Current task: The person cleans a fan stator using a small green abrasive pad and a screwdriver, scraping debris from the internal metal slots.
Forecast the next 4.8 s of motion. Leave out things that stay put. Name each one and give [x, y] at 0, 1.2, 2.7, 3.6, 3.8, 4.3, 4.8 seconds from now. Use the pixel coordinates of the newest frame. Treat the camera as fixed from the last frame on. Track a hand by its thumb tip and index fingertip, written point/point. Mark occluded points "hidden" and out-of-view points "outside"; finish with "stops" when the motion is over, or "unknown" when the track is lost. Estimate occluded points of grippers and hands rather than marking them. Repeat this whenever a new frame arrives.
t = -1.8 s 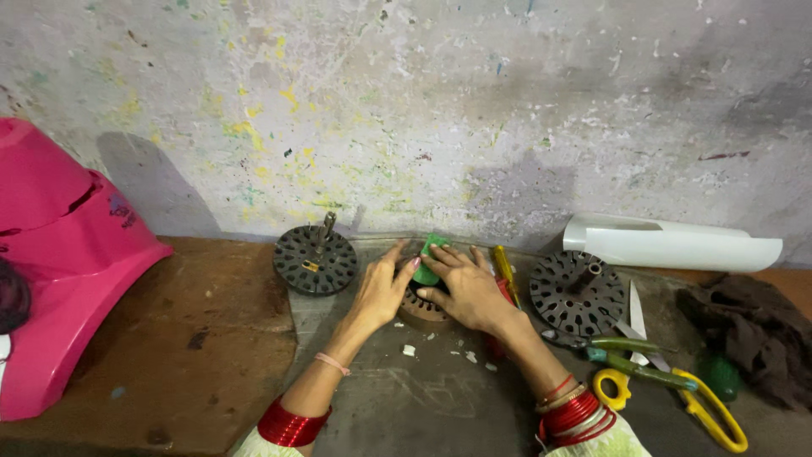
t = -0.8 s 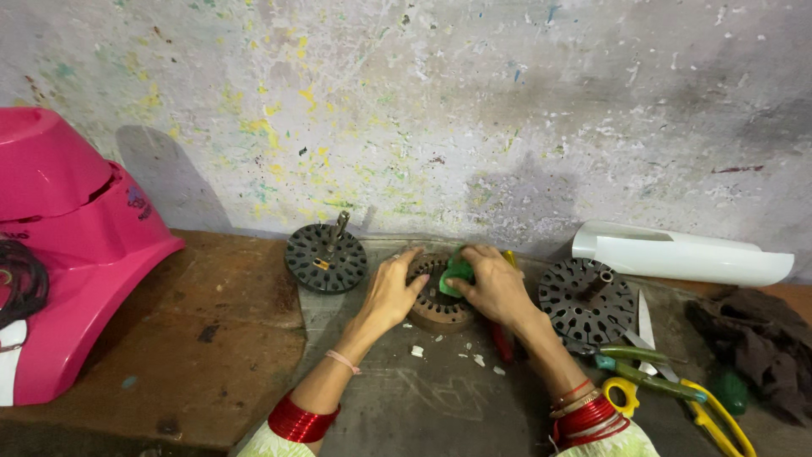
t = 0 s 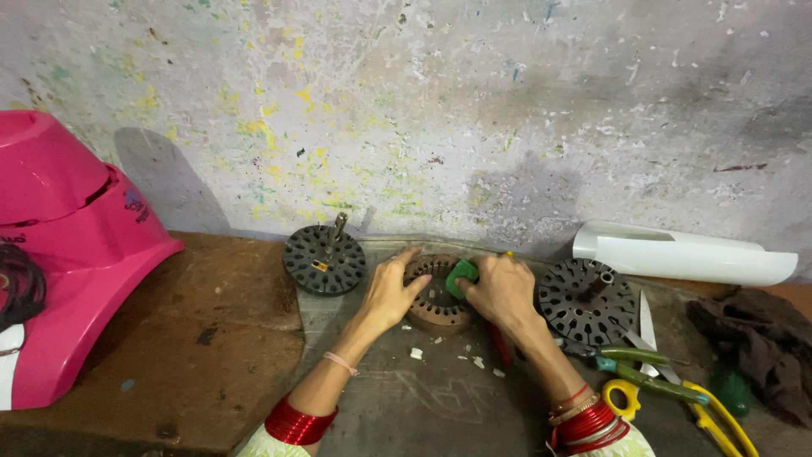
small green abrasive pad: [462, 278] [475, 270] [460, 268] [458, 276] [457, 272] [456, 252] hidden
left hand: [428, 277]/[416, 247] [425, 277]/[412, 247] [416, 285]/[414, 250] [410, 292]/[404, 242] [411, 293]/[405, 241] [418, 289]/[402, 246] [410, 251]/[399, 241]
right hand: [459, 282]/[471, 269] [456, 295]/[482, 265] [458, 296]/[475, 287] [454, 301]/[481, 287] [462, 297]/[480, 288] [447, 268]/[467, 240] [445, 270]/[447, 257]

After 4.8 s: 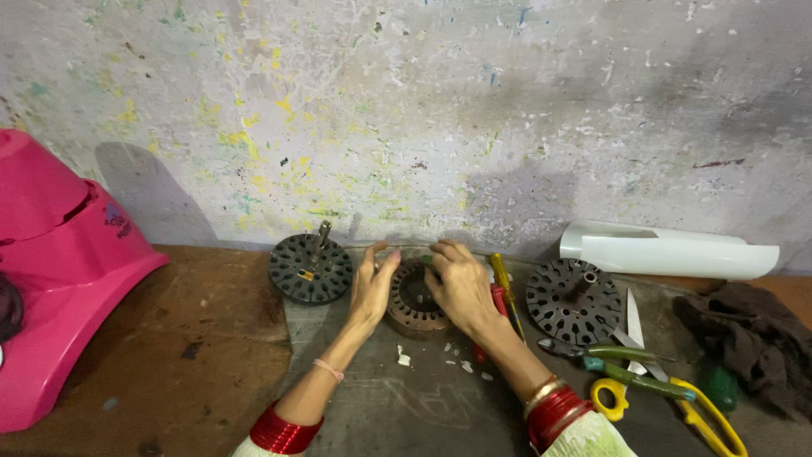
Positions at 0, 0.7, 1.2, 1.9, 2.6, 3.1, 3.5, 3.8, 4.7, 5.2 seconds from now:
small green abrasive pad: hidden hidden hidden [414, 260] [416, 259] [408, 271] [402, 281] [409, 275] [414, 265] [414, 262]
right hand: [430, 272]/[433, 259] [399, 301]/[398, 275] [400, 306]/[399, 292] [422, 282]/[411, 268] [426, 281]/[412, 269] [413, 295]/[407, 283] [415, 292]/[408, 281] [418, 289]/[418, 284] [412, 284]/[410, 275] [408, 286]/[410, 278]

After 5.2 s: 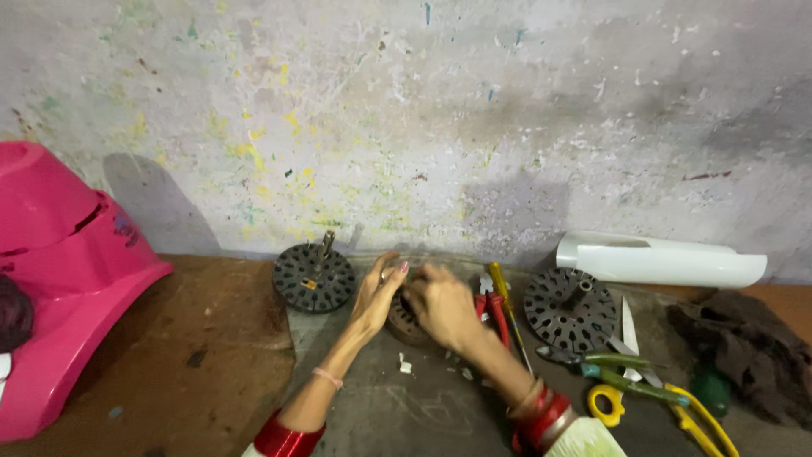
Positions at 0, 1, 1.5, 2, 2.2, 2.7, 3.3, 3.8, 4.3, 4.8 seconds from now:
small green abrasive pad: [413, 273] [414, 266] [411, 277] [388, 288] [397, 278] [388, 296] [394, 286] [392, 313] [395, 291] [408, 280]
left hand: [403, 267]/[397, 253] [401, 264]/[397, 255] [390, 257]/[390, 251] [382, 254]/[393, 252] [382, 254]/[390, 250] [382, 253]/[392, 253] [378, 254]/[387, 253] [381, 252]/[387, 253] [375, 254]/[391, 256] [382, 258]/[393, 257]
right hand: [407, 296]/[409, 288] [418, 288]/[411, 279] [423, 287]/[412, 275] [419, 303]/[396, 290] [429, 299]/[401, 280] [424, 314]/[391, 296] [428, 306]/[397, 291] [425, 320]/[393, 318] [426, 310]/[395, 298] [422, 298]/[403, 283]

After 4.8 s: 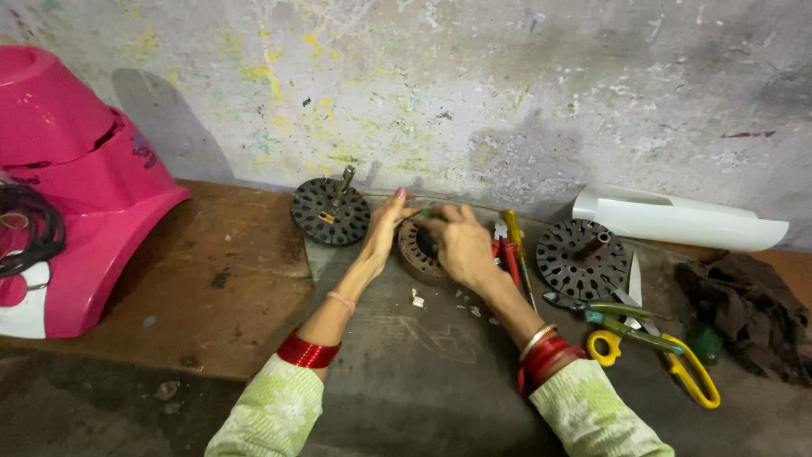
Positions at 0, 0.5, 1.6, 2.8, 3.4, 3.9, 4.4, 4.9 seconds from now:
small green abrasive pad: [424, 216] [404, 226] [411, 228] [407, 228] [437, 205] [419, 216] [404, 227] [439, 204]
left hand: [398, 192]/[408, 193] [398, 191]/[407, 193] [407, 195]/[415, 192] [405, 195]/[411, 195] [405, 195]/[409, 191] [405, 193]/[410, 191] [401, 194]/[412, 195] [424, 205]/[407, 185]
right hand: [437, 234]/[419, 219] [431, 246]/[406, 230] [409, 245]/[406, 234] [415, 247]/[410, 235] [440, 220]/[431, 210] [429, 237]/[416, 225] [414, 241]/[408, 229] [445, 221]/[440, 213]

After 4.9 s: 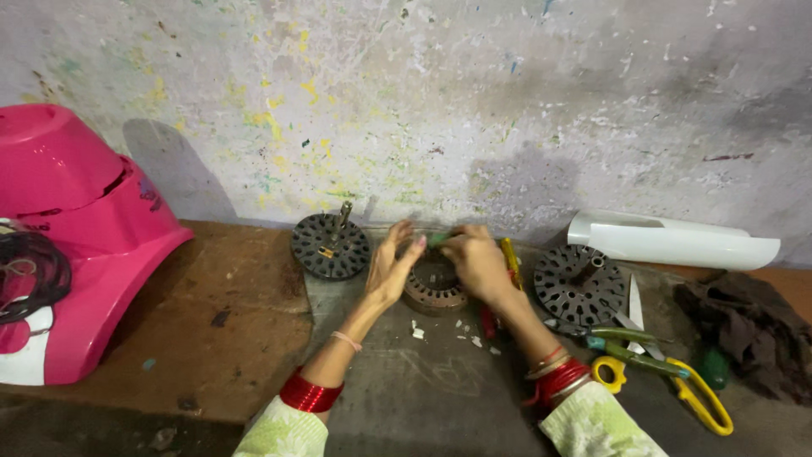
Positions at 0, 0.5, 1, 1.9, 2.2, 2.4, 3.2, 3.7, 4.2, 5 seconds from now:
rusty slotted stator ring: [436, 275] [438, 276] [435, 276] [415, 253] [412, 250] [412, 250] [416, 250] stops
small green abrasive pad: [438, 239] [480, 226] [478, 225] [474, 222] [451, 237] [453, 236] [425, 276] [417, 259] [417, 256] [417, 280]
left hand: [423, 240]/[406, 221] [467, 320]/[460, 269] [467, 303]/[452, 258] [389, 232]/[379, 232] [388, 227]/[381, 231] [384, 222]/[387, 217] [411, 233]/[406, 211] [413, 234]/[406, 210] [415, 233]/[410, 212] [418, 239]/[414, 214]
right hand: [444, 255]/[439, 247] [487, 228]/[486, 220] [485, 229]/[485, 223] [485, 226]/[482, 225] [466, 237]/[457, 243] [467, 234]/[458, 238] [430, 297]/[404, 268] [447, 291]/[419, 264] [448, 287]/[420, 258] [431, 310]/[400, 260]

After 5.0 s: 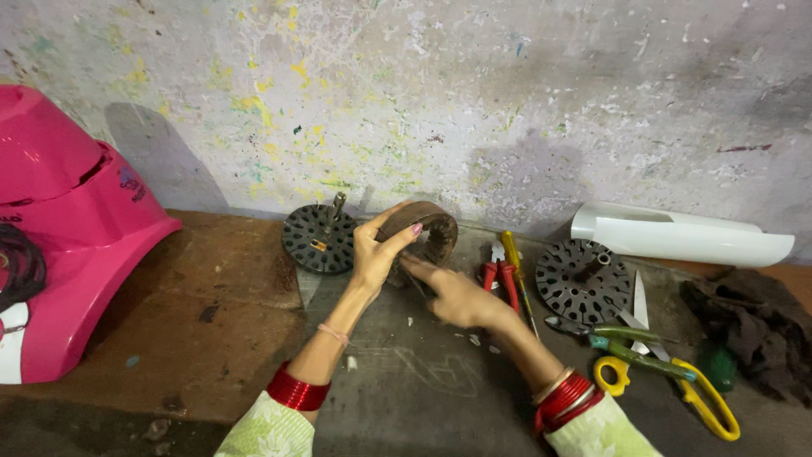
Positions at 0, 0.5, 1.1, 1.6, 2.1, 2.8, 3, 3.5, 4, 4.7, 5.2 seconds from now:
rusty slotted stator ring: [419, 241] [421, 240] [424, 239] [423, 241] [424, 242] [428, 242] [427, 241] [446, 232] [457, 229] [436, 229] [432, 237]
small green abrasive pad: [416, 272] [414, 249] [421, 260] [420, 274] [420, 276] hidden hidden hidden hidden hidden hidden
left hand: [417, 229]/[413, 203] [420, 228]/[415, 204] [424, 233]/[420, 205] [423, 232]/[419, 205] [425, 234]/[422, 207] [428, 232]/[415, 203] [428, 232]/[413, 200] [402, 215]/[421, 216] [409, 219]/[426, 215] [432, 235]/[417, 201] [429, 229]/[420, 206]
right hand: [430, 302]/[398, 251] [455, 291]/[418, 247] [449, 310]/[420, 251] [427, 302]/[401, 246] [418, 318]/[409, 256] [403, 296]/[415, 256] [407, 290]/[415, 255] [417, 270]/[436, 260] [446, 244]/[438, 240] [459, 225]/[442, 219] [442, 282]/[421, 259]

